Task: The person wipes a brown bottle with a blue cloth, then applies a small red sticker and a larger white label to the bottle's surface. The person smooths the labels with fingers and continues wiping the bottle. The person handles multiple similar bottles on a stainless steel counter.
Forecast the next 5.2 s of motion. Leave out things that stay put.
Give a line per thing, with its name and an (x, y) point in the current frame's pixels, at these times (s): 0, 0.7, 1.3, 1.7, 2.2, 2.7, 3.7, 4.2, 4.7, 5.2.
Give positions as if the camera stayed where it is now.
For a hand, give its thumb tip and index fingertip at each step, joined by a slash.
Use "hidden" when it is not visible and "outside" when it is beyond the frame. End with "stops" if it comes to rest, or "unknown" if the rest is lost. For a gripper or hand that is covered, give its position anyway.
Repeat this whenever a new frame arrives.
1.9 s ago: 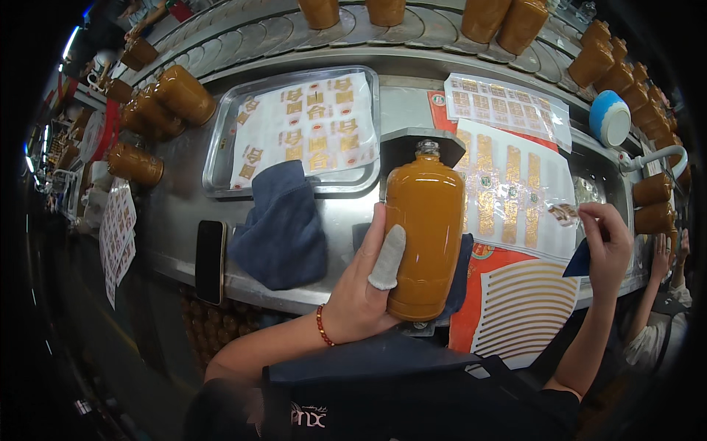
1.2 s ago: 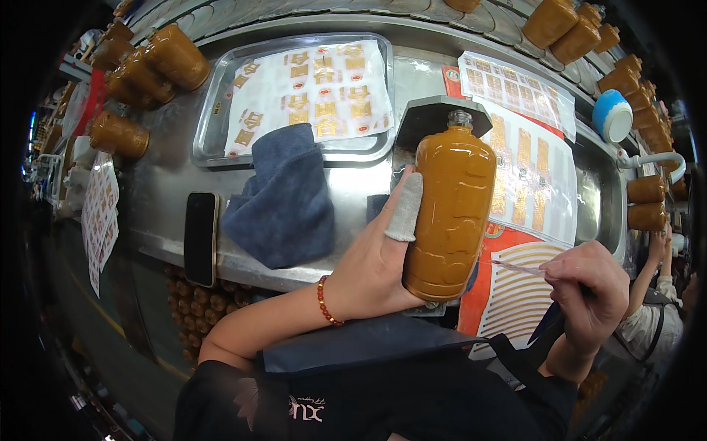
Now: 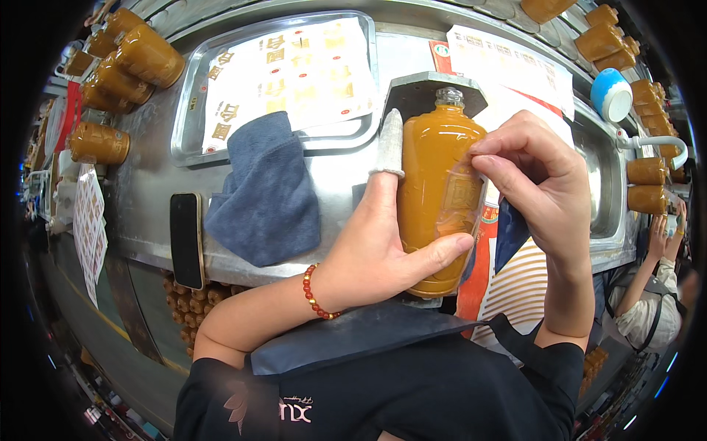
blue plastic scraper: (509, 235) (508, 233) (508, 234) (506, 234) (506, 231) (507, 226) (513, 221) (513, 219) (511, 225) (511, 215)
left hand: (459, 242)/(414, 176) (453, 243)/(409, 143) (459, 239)/(417, 170) (454, 195)/(409, 111) (441, 194)/(408, 110) (448, 192)/(407, 113) (450, 154)/(425, 88) (448, 153)/(424, 91) (455, 154)/(429, 87) (453, 147)/(428, 87)
right hand: (479, 161)/(480, 154) (478, 161)/(475, 154) (478, 160)/(475, 152) (474, 160)/(474, 148) (474, 161)/(474, 149) (475, 151)/(476, 136) (470, 153)/(464, 128) (467, 153)/(465, 128) (468, 162)/(471, 129) (471, 142)/(470, 128)

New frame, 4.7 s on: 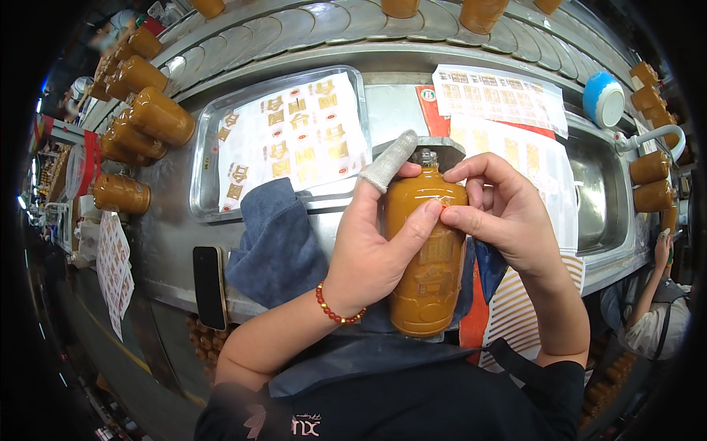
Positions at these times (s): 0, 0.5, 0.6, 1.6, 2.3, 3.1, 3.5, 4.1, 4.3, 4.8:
blue plastic scraper: (490, 268) (491, 258) (491, 258) (488, 255) (489, 264) (480, 317) (478, 318) (486, 308) (482, 301) (484, 295)
left hand: (433, 209)/(407, 146) (429, 204)/(407, 146) (429, 204)/(408, 147) (433, 202)/(414, 152) (429, 198)/(412, 151) (433, 279)/(400, 241) (439, 281)/(402, 246) (427, 261)/(393, 193) (430, 243)/(399, 179) (430, 239)/(395, 176)
right hand: (445, 215)/(449, 182) (448, 195)/(448, 180) (448, 196)/(449, 180) (447, 194)/(442, 161) (454, 201)/(443, 169) (451, 276)/(460, 209) (445, 279)/(459, 204) (451, 267)/(463, 191) (445, 253)/(460, 182) (449, 238)/(457, 179)

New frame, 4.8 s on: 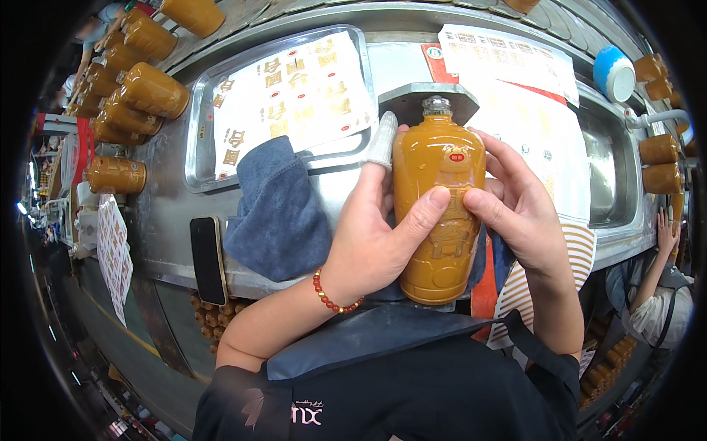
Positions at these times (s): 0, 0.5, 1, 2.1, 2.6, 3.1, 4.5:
blue plastic scraper: (502, 260) (501, 253) (497, 260) (500, 279) (500, 281) (494, 289) (498, 277)
left hand: (445, 194)/(403, 130) (433, 185)/(409, 125) (444, 210)/(399, 132) (433, 223)/(403, 158) (443, 239)/(408, 158) (449, 237)/(416, 205) (439, 227)/(411, 197)
right hand: (464, 196)/(470, 136) (467, 190)/(468, 135) (466, 198)/(468, 140) (466, 233)/(473, 158) (461, 237)/(472, 160) (459, 239)/(467, 162) (469, 225)/(469, 161)

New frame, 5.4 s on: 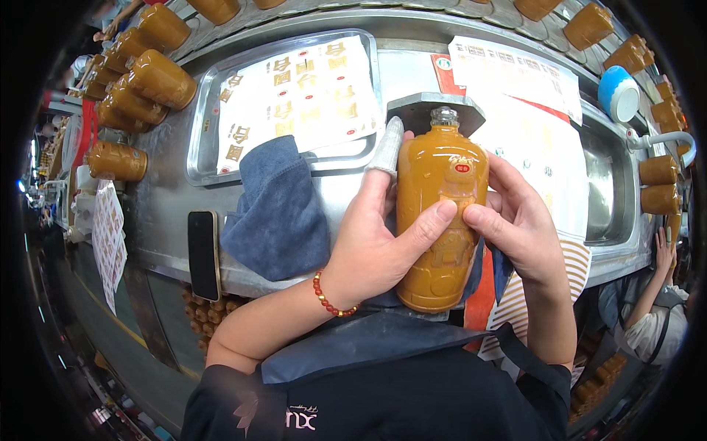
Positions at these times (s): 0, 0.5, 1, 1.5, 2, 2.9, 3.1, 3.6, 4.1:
blue plastic scraper: (500, 266) (512, 254) (507, 254) (532, 179) (512, 100) (521, 174) (518, 177) (521, 173) (518, 167)
left hand: (450, 211)/(406, 136) (438, 192)/(405, 130) (443, 194)/(411, 127) (451, 203)/(413, 129) (447, 233)/(407, 135) (440, 201)/(422, 129) (444, 199)/(429, 128) (452, 201)/(440, 132) (461, 190)/(452, 123)
right hand: (463, 212)/(470, 151) (471, 194)/(472, 137) (467, 197)/(466, 144) (536, 127)/(505, 117) (497, 116)/(489, 89) (512, 174)/(507, 140) (510, 180)/(502, 141) (513, 171)/(505, 133) (508, 176)/(499, 130)

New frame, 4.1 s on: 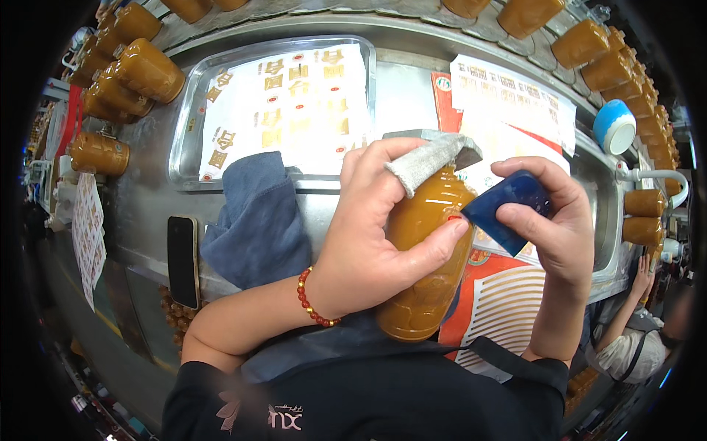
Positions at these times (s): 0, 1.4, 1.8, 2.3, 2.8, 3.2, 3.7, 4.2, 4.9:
blue plastic scraper: (509, 211) (516, 206) (494, 260) (495, 259) (518, 215) (493, 206) (522, 157) (530, 190) (487, 244)
left hand: (450, 231)/(450, 162) (447, 225)/(446, 161) (439, 216)/(441, 163) (439, 220)/(440, 160) (431, 233)/(432, 148) (416, 259)/(396, 151) (416, 262)/(399, 157) (437, 229)/(412, 151) (413, 222)/(398, 155)
right hand: (499, 219)/(496, 170) (514, 197)/(503, 161) (467, 217)/(486, 223) (466, 212)/(486, 218) (520, 165)/(509, 169) (479, 220)/(479, 191) (501, 164)/(506, 142) (522, 178)/(524, 163) (491, 230)/(490, 208)

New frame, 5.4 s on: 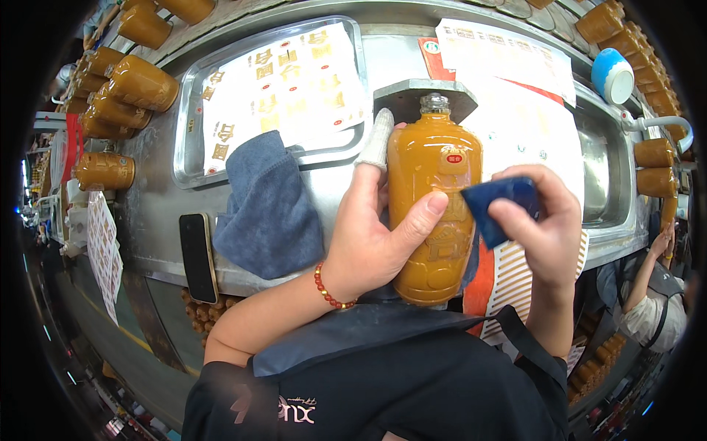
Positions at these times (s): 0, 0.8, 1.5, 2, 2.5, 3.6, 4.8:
brown glazed bottle: (434, 205) (436, 203) (441, 206) (440, 204) (446, 197) (432, 209) (434, 204)
blue plastic scraper: (500, 207) (468, 268) (511, 183) (462, 215) (410, 284) (468, 220) (533, 203)
clear decal with gold characters and red logo: (452, 204) (463, 196) (464, 199) (467, 202) (469, 215) (448, 211) (454, 191)
left hand: (440, 198)/(398, 129) (422, 287)/(405, 197) (423, 287)/(408, 194) (421, 289)/(407, 200) (421, 292)/(409, 204) (416, 297)/(397, 197) (425, 287)/(397, 183)
right hand: (492, 208)/(496, 178) (477, 276)/(448, 258) (497, 209)/(464, 193) (477, 242)/(448, 228) (447, 283)/(418, 270) (482, 180)/(474, 158) (531, 205)/(538, 185)

